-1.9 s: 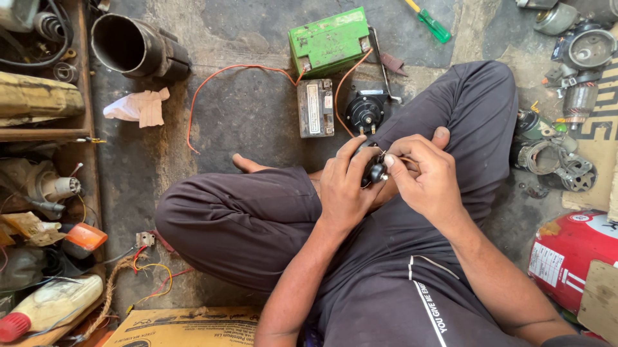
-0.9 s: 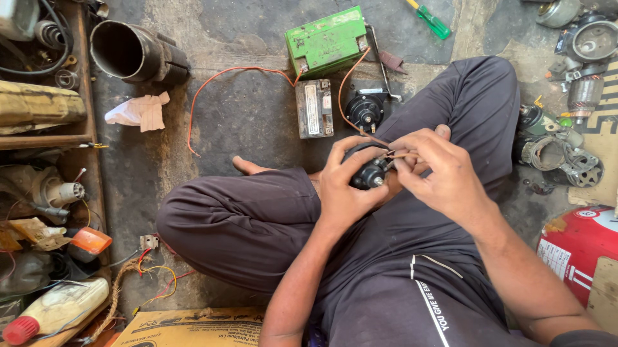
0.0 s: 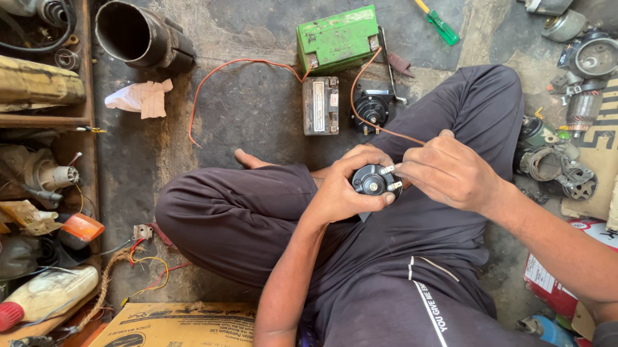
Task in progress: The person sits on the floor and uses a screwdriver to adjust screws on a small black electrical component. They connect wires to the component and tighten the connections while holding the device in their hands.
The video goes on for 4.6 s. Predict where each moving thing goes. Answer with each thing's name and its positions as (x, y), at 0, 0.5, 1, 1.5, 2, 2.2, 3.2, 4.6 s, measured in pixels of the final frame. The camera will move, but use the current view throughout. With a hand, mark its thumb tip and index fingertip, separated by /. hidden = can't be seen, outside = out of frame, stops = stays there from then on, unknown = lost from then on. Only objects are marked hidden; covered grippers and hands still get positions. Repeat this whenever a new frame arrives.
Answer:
black snail horn: (374, 183) (375, 183) (384, 166) (380, 193) (397, 155) (405, 159) (373, 162) (385, 165)
light orange wire: (370, 124) (369, 126) (358, 126) (379, 131) (365, 118) (358, 124) (354, 121) (344, 119)
left hand: (388, 200)/(389, 168) (386, 204)/(386, 162) (397, 182)/(409, 159) (363, 156)/(380, 142) (382, 176)/(384, 168) (405, 186)/(381, 161) (371, 162)/(367, 127) (384, 185)/(361, 129)
right hand: (406, 176)/(405, 165) (409, 180)/(407, 172) (419, 170)/(417, 163) (426, 206)/(425, 197) (433, 149)/(433, 147) (447, 147)/(446, 148) (415, 176)/(416, 171) (436, 160)/(422, 165)

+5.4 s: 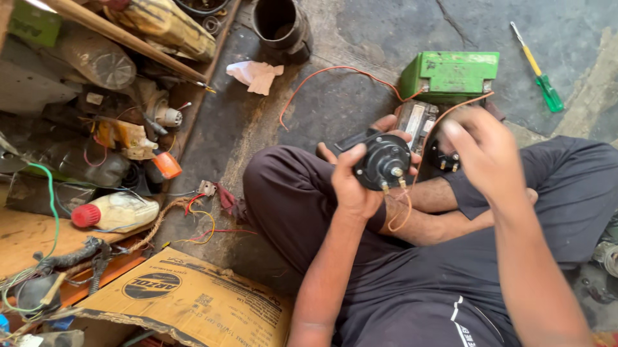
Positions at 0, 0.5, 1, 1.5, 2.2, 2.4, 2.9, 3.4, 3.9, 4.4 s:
black snail horn: (379, 159) (339, 154) (356, 154) (425, 205) (416, 160) (414, 158) (431, 152) (448, 152) (448, 150) (470, 182)
light orange wire: (422, 154) (407, 150) (412, 158) (434, 154) (446, 126) (444, 125) (444, 120) (449, 116) (450, 116) (419, 159)
red-orange wire: (326, 68) (333, 67) (396, 49) (458, 195) (386, 130) (385, 129) (375, 157) (374, 162) (372, 161) (357, 162)
left hand: (359, 146)/(391, 117) (312, 151)/(346, 109) (330, 151)/(372, 116) (420, 184)/(444, 203) (417, 159)/(423, 132) (415, 159)/(421, 130) (422, 150)/(433, 140) (434, 168)/(447, 146) (445, 172)/(448, 145) (465, 195)/(463, 155)
right hand: (443, 130)/(441, 131) (288, 137)/(276, 126) (554, 99)/(553, 85) (583, 167)/(591, 155) (453, 190)/(452, 181) (451, 192)/(450, 183) (449, 186)/(461, 166) (457, 182)/(477, 169) (460, 185)/(477, 173) (546, 118)/(567, 106)

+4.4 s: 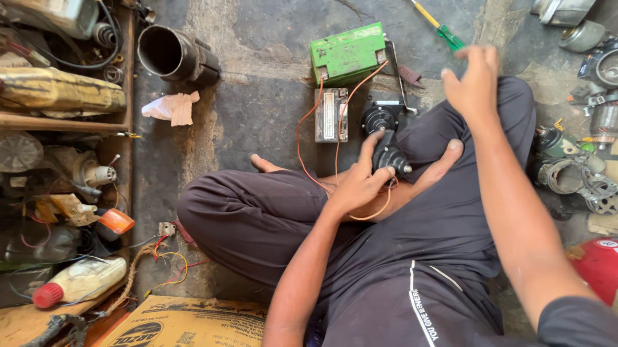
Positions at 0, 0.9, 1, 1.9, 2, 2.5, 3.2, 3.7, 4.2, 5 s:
black snail horn: (389, 157) (379, 155) (378, 155) (375, 154) (375, 154) (377, 159) stops
green and yellow screwdriver: (436, 25) (485, 163) (477, 187) (451, 187) (450, 186) (445, 182) (444, 186) (446, 186) (444, 194) (440, 196)
left hand: (387, 172)/(377, 133) (376, 167)/(365, 134) (374, 164)/(366, 133) (370, 163)/(369, 133) (369, 162)/(369, 133) (374, 170)/(367, 133) (369, 170)/(363, 137) (370, 170)/(366, 139) stops
right hand: (446, 72)/(459, 55) (498, 179)/(496, 159) (492, 203)/(487, 184) (467, 206)/(459, 188) (466, 205)/(458, 187) (476, 206)/(450, 185) (458, 192)/(460, 183) (454, 200)/(469, 192) (470, 203)/(469, 196) (471, 202)/(474, 195)

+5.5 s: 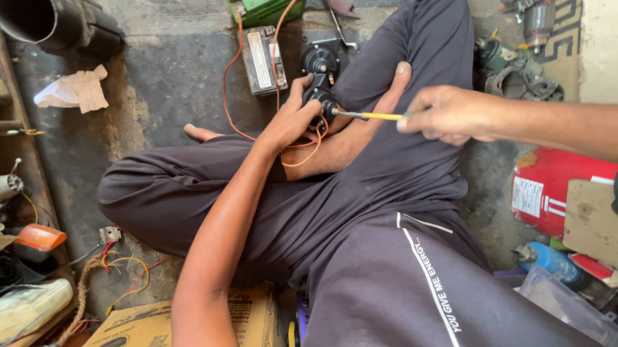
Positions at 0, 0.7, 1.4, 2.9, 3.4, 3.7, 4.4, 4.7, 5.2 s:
black snail horn: (322, 101) (317, 102) (317, 102) (317, 104) (311, 87) (315, 85) stops
green and yellow screwdriver: (396, 117) (391, 122) (392, 127) (394, 129) (413, 95) (386, 122) (408, 142) stops
red-orange wire: (228, 116) (226, 118) (225, 120) (225, 121) (228, 118) (234, 123) (237, 126) (244, 122) (243, 121)
left hand: (317, 107)/(311, 76) (313, 111)/(307, 79) (314, 112)/(308, 77) (315, 111)/(308, 79) (310, 100)/(297, 58) (310, 105)/(295, 57) (300, 85)/(294, 55) (295, 80)/(296, 55) (291, 81)/(299, 58)
right hand: (407, 120)/(417, 118) (401, 123)/(415, 125) (406, 133)/(418, 133) (398, 122)/(407, 144) (417, 116)/(438, 108) (359, 124)/(360, 114) (334, 112)/(337, 109) (339, 111)/(337, 105) (333, 112)/(332, 109)

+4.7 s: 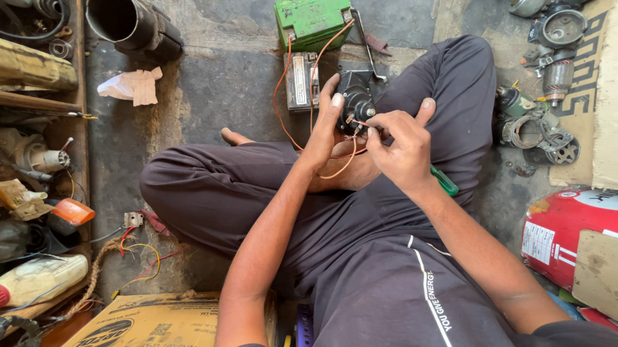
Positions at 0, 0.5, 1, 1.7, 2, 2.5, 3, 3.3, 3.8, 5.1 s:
left hand: (335, 96)/(337, 75) (332, 97)/(339, 79) (331, 95)/(339, 79) (333, 99)/(344, 82) (344, 108)/(343, 82) (349, 122)/(342, 81) (355, 124)/(347, 84) (355, 124)/(347, 84) (356, 119)/(357, 88) (352, 122)/(352, 90)
right hand: (373, 128)/(372, 122) (368, 129)/(368, 125) (367, 130)/(358, 123) (364, 136)/(351, 124) (369, 132)/(362, 121) (369, 130)/(375, 115) (374, 133)/(381, 115) (374, 133)/(381, 114) (374, 132)/(380, 114) (370, 133)/(375, 116)

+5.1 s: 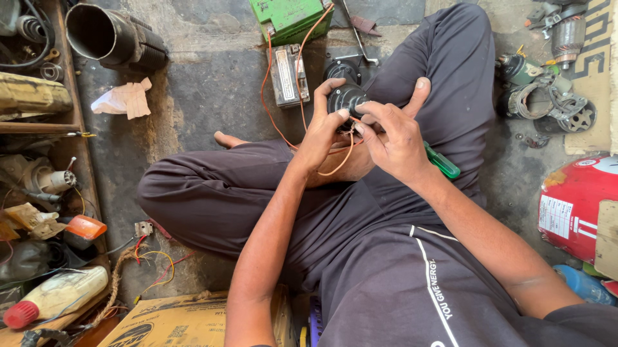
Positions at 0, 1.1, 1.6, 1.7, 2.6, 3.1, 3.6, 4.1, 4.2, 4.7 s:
black snail horn: (348, 102) (350, 105) (351, 106) (351, 106) (352, 104) (352, 104) (348, 113) (349, 112) (349, 112) (350, 119)
green and yellow screwdriver: (429, 152) (429, 152) (429, 152) (429, 152) (429, 152) (429, 152) (406, 139) (417, 155) stops
left hand: (341, 114)/(339, 81) (342, 111)/(344, 79) (353, 128)/(342, 78) (352, 129)/(343, 77) (336, 112)/(341, 80) (340, 117)/(342, 82) (338, 113)/(347, 91) (339, 112)/(350, 90) (339, 113)/(350, 92) (343, 119)/(353, 99)
right hand: (360, 124)/(362, 107) (358, 124)/(357, 111) (369, 115)/(373, 103) (369, 117)/(372, 106) (361, 127)/(359, 116) (361, 128)/(354, 117) (416, 164)/(427, 143) (437, 171)/(434, 154) (435, 170)/(431, 153) (434, 168)/(427, 154)

